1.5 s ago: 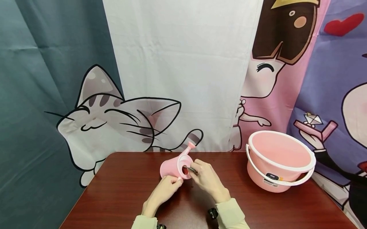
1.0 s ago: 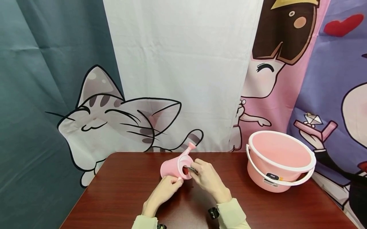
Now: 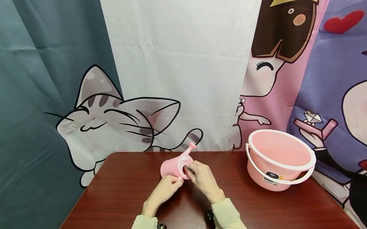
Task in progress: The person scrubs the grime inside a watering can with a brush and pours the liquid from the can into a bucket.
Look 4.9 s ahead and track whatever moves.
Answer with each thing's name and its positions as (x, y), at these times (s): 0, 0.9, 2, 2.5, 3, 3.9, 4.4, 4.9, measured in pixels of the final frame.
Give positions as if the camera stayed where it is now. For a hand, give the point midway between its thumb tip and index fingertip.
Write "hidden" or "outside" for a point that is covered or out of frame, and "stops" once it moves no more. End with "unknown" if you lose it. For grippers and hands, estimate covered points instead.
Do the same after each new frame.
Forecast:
right hand: (186, 171) (190, 172) stops

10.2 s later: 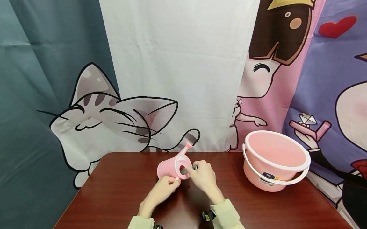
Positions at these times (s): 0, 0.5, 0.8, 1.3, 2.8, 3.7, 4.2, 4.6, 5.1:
right hand: (192, 173) (190, 168) (187, 173) (184, 172) (185, 170) (189, 168) (185, 171) (189, 168) (189, 170)

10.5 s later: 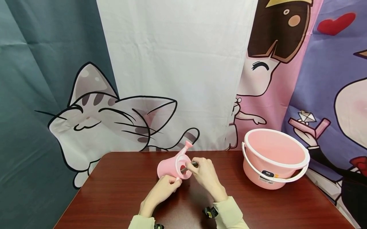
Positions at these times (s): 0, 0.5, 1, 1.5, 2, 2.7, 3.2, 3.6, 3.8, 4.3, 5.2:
right hand: (188, 168) (189, 166) (183, 172) (187, 172) (193, 170) (184, 175) (192, 174) (191, 173) stops

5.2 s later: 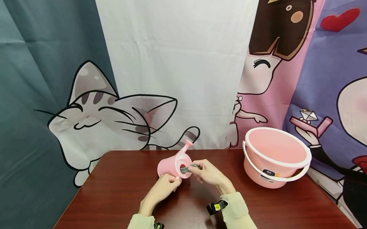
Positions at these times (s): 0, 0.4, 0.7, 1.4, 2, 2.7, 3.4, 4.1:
right hand: (189, 174) (189, 175) (192, 173) (188, 172) (188, 172) (190, 169) (188, 171) (189, 167)

